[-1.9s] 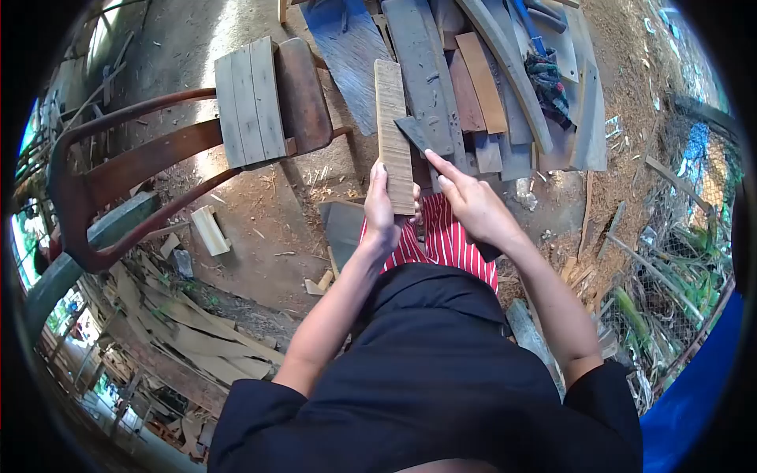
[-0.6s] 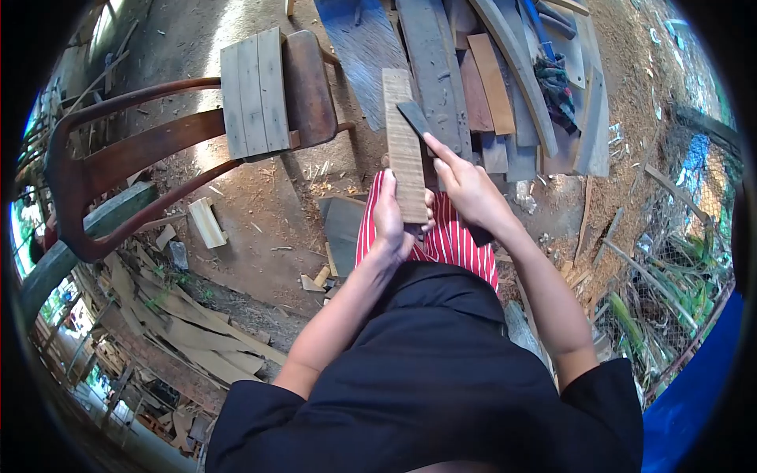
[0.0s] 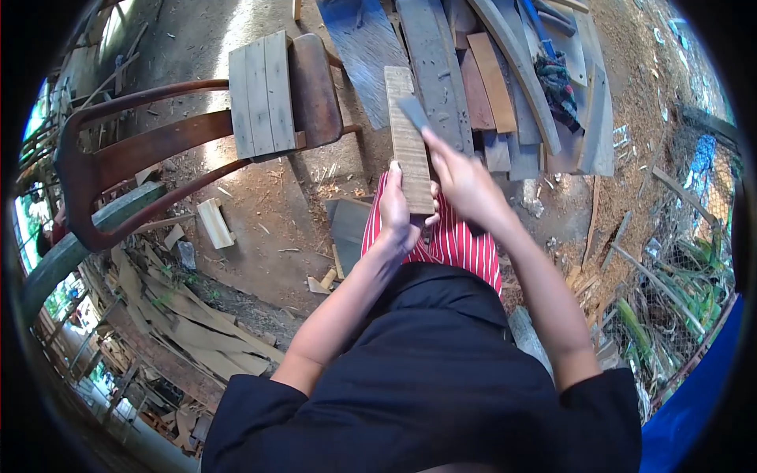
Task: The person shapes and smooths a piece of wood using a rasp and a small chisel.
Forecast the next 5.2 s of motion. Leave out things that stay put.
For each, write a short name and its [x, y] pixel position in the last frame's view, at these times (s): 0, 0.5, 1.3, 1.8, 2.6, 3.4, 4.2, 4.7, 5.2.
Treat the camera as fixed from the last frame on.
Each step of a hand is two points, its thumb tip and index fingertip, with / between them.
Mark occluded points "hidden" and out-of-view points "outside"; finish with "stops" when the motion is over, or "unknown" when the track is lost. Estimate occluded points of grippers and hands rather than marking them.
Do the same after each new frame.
flat chisel with dark wooden handle: [439, 157] [426, 116] [429, 130] [435, 120] [430, 112] [441, 131] [430, 116] [444, 143] [438, 122]
right hand: [437, 156]/[429, 132] [420, 112]/[414, 98] [427, 126]/[420, 109] [430, 115]/[424, 99] [423, 109]/[415, 93] [435, 128]/[427, 106] [421, 114]/[418, 99] [439, 141]/[430, 118] [435, 128]/[426, 113]

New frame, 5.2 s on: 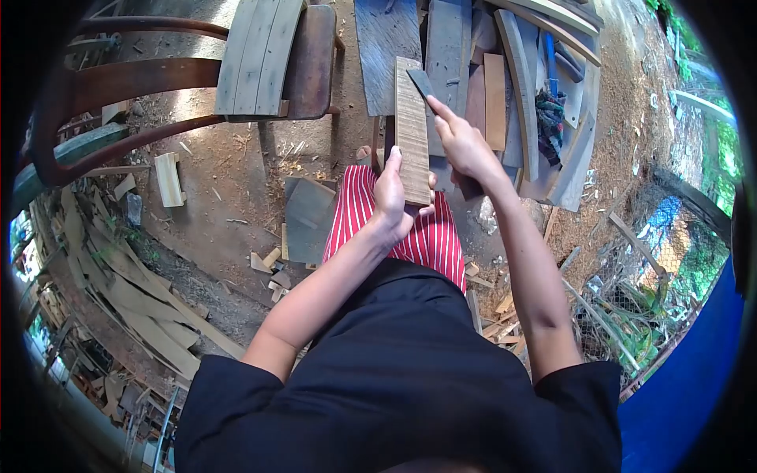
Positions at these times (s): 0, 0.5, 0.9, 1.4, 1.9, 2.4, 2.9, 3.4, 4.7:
flat chisel with dark wooden handle: [444, 125] [442, 136] [440, 123] [440, 129] [438, 108] [439, 138] [431, 110] [439, 153] [441, 170]
right hand: [440, 130]/[432, 114] [437, 126]/[432, 105] [439, 117]/[432, 103] [436, 115]/[432, 96] [434, 100]/[429, 86] [435, 128]/[428, 102] [426, 105]/[422, 92] [436, 152]/[430, 126] [438, 172]/[429, 144]

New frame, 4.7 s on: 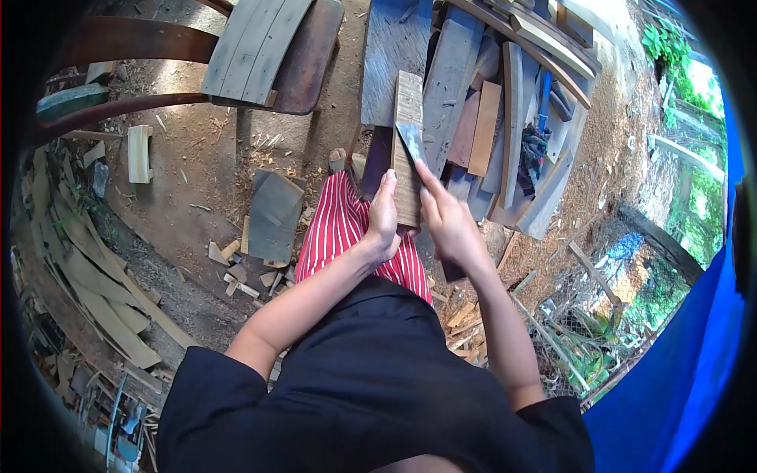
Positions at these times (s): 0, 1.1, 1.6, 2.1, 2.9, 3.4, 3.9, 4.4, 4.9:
flat chisel with dark wooden handle: [431, 190] [434, 182] [437, 145] [439, 168] [444, 148] [440, 138] [440, 139] [437, 124] [438, 136]
left hand: [387, 172]/[408, 174] [379, 165]/[407, 178] [386, 163]/[413, 177] [382, 160]/[412, 177] stops
right hand: [428, 193]/[422, 163] [431, 179]/[430, 147] [432, 140]/[429, 121] [437, 162]/[433, 134] [439, 139]/[434, 117] [436, 136]/[430, 117] [436, 130]/[432, 109] [435, 117]/[428, 102] [437, 130]/[430, 110]

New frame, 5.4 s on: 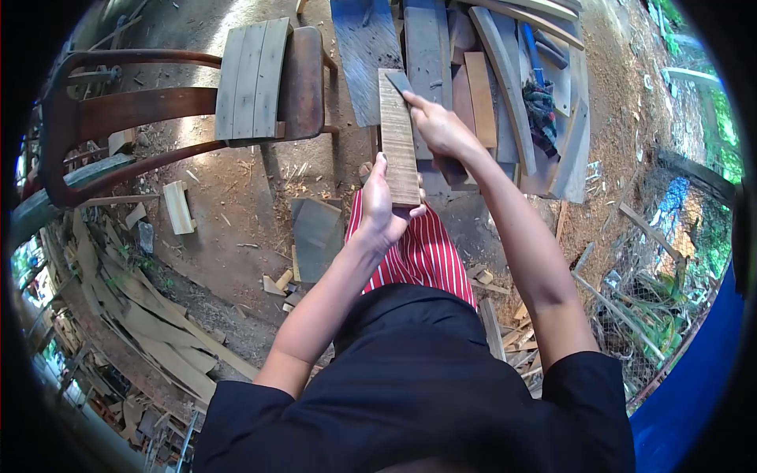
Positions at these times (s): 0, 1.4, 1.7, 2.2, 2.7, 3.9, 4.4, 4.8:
light brown wooden slat: [397, 138] [401, 141] [400, 139] [391, 140] [403, 95] [404, 115] [398, 117] [386, 115]
flat chisel with dark wooden handle: [422, 119] [415, 116] [415, 111] [465, 84] [473, 89] [470, 135] [432, 177] [420, 189]
left hand: [375, 153]/[410, 159] [381, 161]/[415, 169] [378, 160]/[412, 169] [349, 162]/[376, 174] [412, 118]/[433, 124] [392, 145]/[411, 139] [383, 141]/[409, 147] [369, 136]/[399, 153]
right hand: [414, 104]/[407, 88] [408, 107]/[401, 91] [409, 104]/[402, 85] [448, 107]/[433, 62] [394, 163]/[428, 113] [469, 142]/[477, 113] [428, 190]/[427, 152] [418, 199]/[413, 160]

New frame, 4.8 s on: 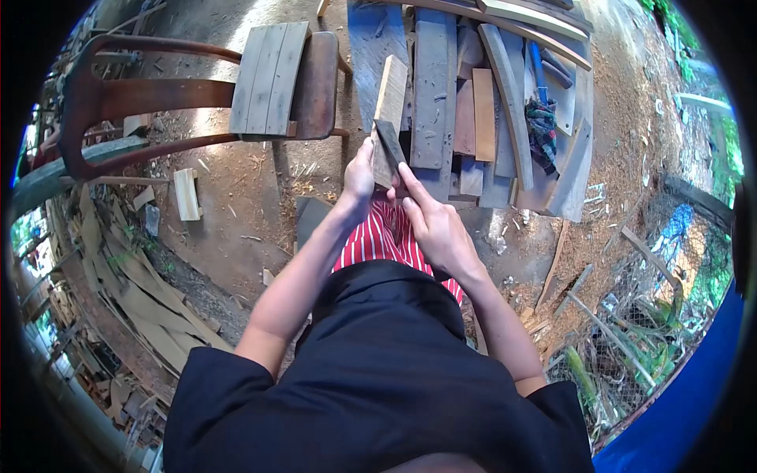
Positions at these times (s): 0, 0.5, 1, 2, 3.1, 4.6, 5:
light brown wooden slat: [388, 123] [402, 135] [402, 134] [395, 130] [400, 130] [391, 128] [391, 126]
flat chisel with dark wooden handle: [412, 193] [423, 192] [441, 230] [434, 227] [424, 162] [428, 174] [415, 136]
left hand: [371, 142]/[398, 159] [386, 154]/[416, 168] [384, 151]/[414, 171] [375, 145]/[402, 166] [378, 145]/[413, 163] [369, 141]/[397, 158] [368, 137]/[399, 158]
right hand: [409, 203]/[408, 167] [425, 198]/[423, 162] [441, 241]/[437, 207] [430, 237]/[429, 196] [424, 171]/[420, 143] [425, 180]/[423, 150] [413, 138]/[412, 117]

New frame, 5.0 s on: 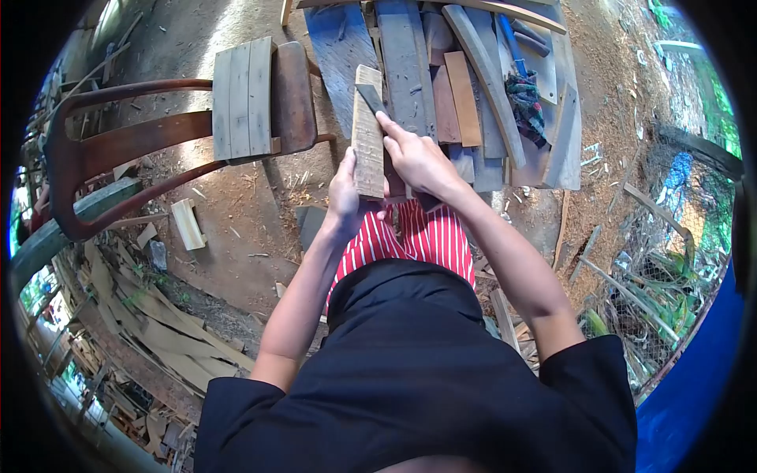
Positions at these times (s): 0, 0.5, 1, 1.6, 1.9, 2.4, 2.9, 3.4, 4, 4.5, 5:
flat chisel with dark wooden handle: [394, 138] [404, 147] [404, 154] [387, 102] [395, 107] [415, 168] [406, 150] [403, 130] [401, 135] [402, 148] [396, 125]
right hand: [391, 141]/[387, 119] [401, 152]/[393, 125] [402, 152]/[391, 128] [378, 97]/[372, 78] [389, 104]/[383, 86] [412, 167]/[402, 139] [405, 150]/[397, 125] [402, 126]/[396, 106] [397, 134]/[392, 111] [398, 147]/[392, 123] [391, 121]/[390, 99]

